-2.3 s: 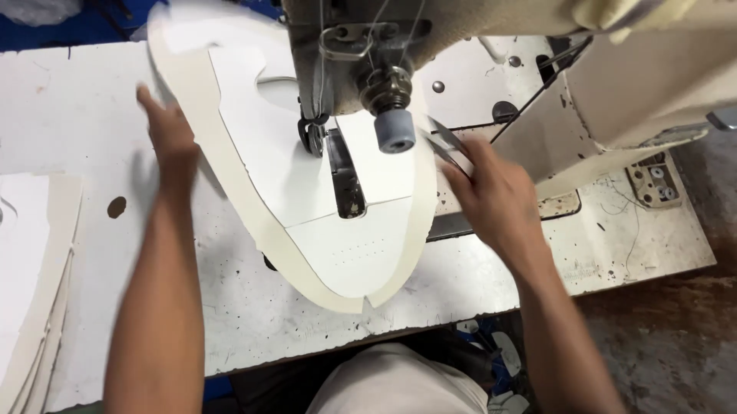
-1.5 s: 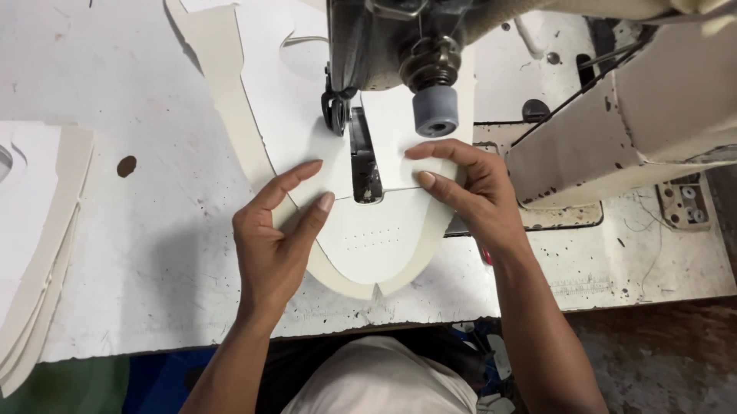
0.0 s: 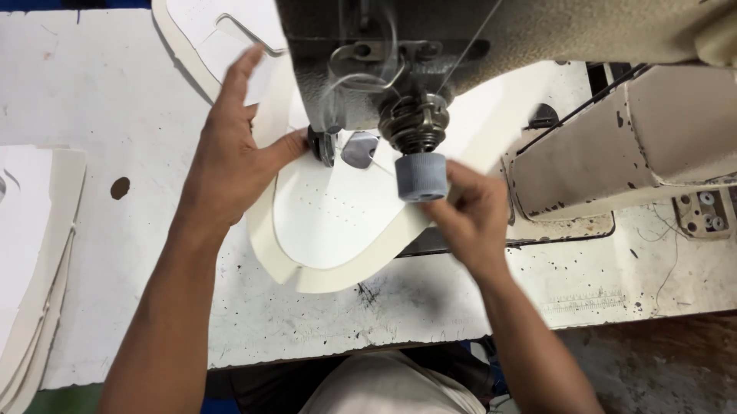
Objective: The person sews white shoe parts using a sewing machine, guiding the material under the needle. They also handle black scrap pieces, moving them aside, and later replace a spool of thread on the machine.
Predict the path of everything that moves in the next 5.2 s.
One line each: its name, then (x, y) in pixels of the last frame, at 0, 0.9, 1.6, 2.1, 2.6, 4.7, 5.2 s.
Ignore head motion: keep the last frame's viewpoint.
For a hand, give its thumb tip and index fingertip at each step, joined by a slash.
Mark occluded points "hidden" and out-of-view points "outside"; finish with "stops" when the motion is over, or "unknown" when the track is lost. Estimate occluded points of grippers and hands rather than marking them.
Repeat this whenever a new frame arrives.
white shoe upper with cream border: (363, 184) (359, 202) (332, 221) (313, 208) (293, 184) (258, 199) (258, 199)
white shoe upper with cream border: (25, 241) (25, 241) (25, 241) (25, 241) (25, 241) hidden (55, 265)
left hand: (316, 144)/(274, 61) (346, 194)/(309, 152) (314, 170)/(329, 115) (294, 253)/(249, 168) (289, 206)/(244, 119) unknown
right hand: (419, 194)/(409, 183) (383, 314)/(388, 256) (418, 199)/(419, 163) (484, 99)/(478, 96) outside (451, 266)/(448, 256) outside/(262, 392)

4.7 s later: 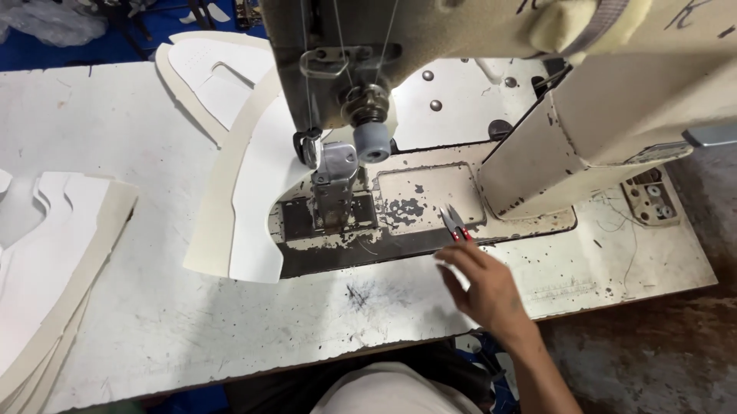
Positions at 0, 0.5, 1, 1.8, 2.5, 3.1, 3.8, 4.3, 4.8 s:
white shoe upper with cream border: (265, 161) (265, 161) (265, 161) (265, 161) hidden hidden (201, 69) (207, 73) (239, 70)
white shoe upper with cream border: hidden (96, 268) (345, 305) (340, 224) (344, 196) stops
red thread snips: (458, 230) (458, 230) (458, 230) hidden hidden (499, 207) (373, 134) (386, 145) (502, 252)
right hand: (446, 268)/(442, 257) outside/(275, 390) (464, 340)/(475, 315) (417, 193)/(420, 171) (447, 183)/(457, 145) (491, 208)/(485, 214) (375, 130)/(386, 129) (418, 153)/(421, 133) (494, 260)/(507, 242)

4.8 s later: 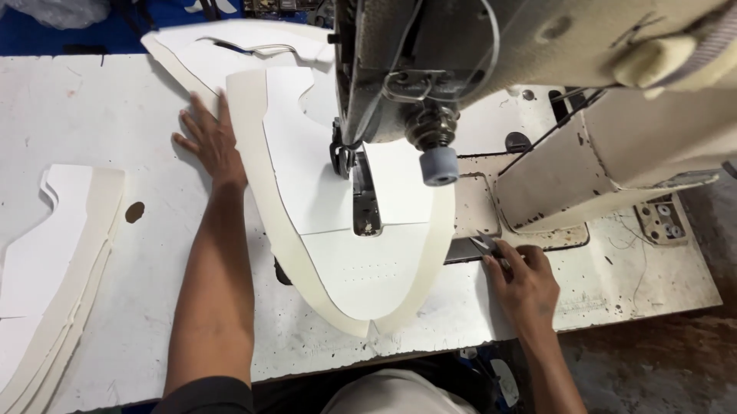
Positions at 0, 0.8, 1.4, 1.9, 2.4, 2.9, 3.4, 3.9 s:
white shoe upper with cream border: (340, 207) (341, 194) (342, 175) (353, 173) (364, 175) (363, 184) (362, 187) (347, 202)
left hand: (237, 143)/(218, 97) (329, 226)/(316, 189) (329, 204)/(312, 170) (328, 176)/(317, 143) (324, 150)/(294, 87) (355, 248)/(313, 197) (351, 199)/(320, 157) (325, 169)/(322, 122)
right hand: (486, 261)/(500, 243) (416, 206)/(406, 189) (422, 185)/(407, 163) (417, 158)/(415, 155) (417, 181)/(407, 167) (372, 240)/(379, 202) (423, 177)/(427, 156) (386, 216)/(377, 180)

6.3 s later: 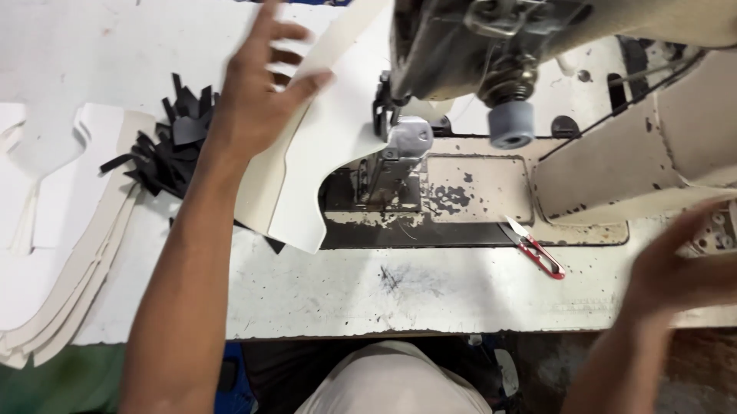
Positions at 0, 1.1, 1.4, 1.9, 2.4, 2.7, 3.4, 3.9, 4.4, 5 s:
large bunch of black scrap pieces: (179, 144) (229, 154) (223, 161) (236, 151) (226, 150) (229, 160) (237, 149) (244, 147) (238, 144) (188, 135)
left hand: (319, 79)/outside (216, 153)/(195, 132) (216, 158)/(166, 149) (257, 151)/(211, 128) (254, 150)/(214, 132) (230, 145)/(215, 138) (270, 159)/(218, 130) (267, 155)/(232, 121) (270, 148)/(250, 130) (212, 125)/(195, 106)

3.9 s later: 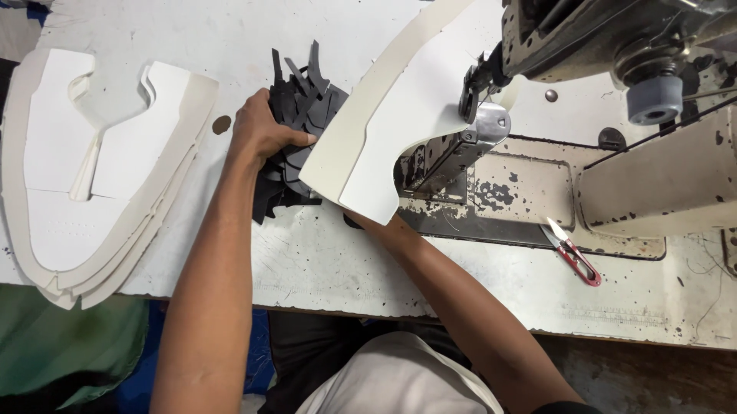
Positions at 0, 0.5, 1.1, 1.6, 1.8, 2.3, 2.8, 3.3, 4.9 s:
large bunch of black scrap pieces: (299, 132) (297, 129) (254, 114) (217, 76) (226, 69) (233, 80) (223, 82) (217, 85) hidden
small handful of black scrap pieces: hidden hidden hidden (306, 121) (312, 140) (310, 157) (304, 158) (253, 183) (580, 260)
left hand: (313, 144)/(280, 107) (318, 137)/(299, 117) (269, 107)/(254, 87) (229, 70)/(212, 46) (228, 54)/(206, 26) (220, 42)/(203, 27) (199, 38)/(179, 23) (187, 49)/(162, 35) unknown
right hand: (370, 176)/(366, 147) (372, 182)/(371, 148) (335, 104)/(336, 67) (305, 146)/(300, 87) (316, 155)/(312, 129) (363, 131)/(339, 136) (285, 170)/(280, 150) (248, 178)/(256, 145) (573, 251)/(580, 243)

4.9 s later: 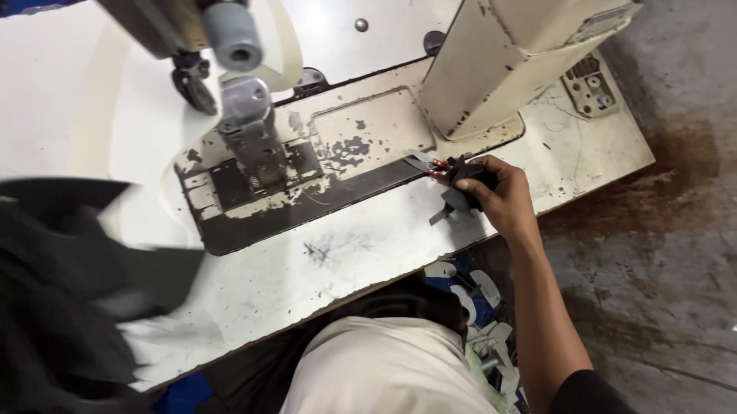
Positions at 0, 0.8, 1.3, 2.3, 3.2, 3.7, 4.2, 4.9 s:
red thread snips: (438, 169) (438, 169) (449, 172) (472, 177) (442, 166) (457, 178) (420, 127) (404, 123)
large bunch of black scrap pieces: hidden (541, 171) (525, 179) (508, 175) (528, 171) (520, 164) (515, 167) (515, 167)
small handful of black scrap pieces: (466, 187) (571, 209) (631, 184) hidden hidden hidden hidden hidden
right hand: (457, 182)/(460, 172) (562, 203)/(568, 202) (622, 180)/(635, 172) (532, 164)/(558, 144) (598, 134)/(613, 124) (496, 175)/(514, 150) (492, 175)/(508, 150) (492, 193)/(507, 175)

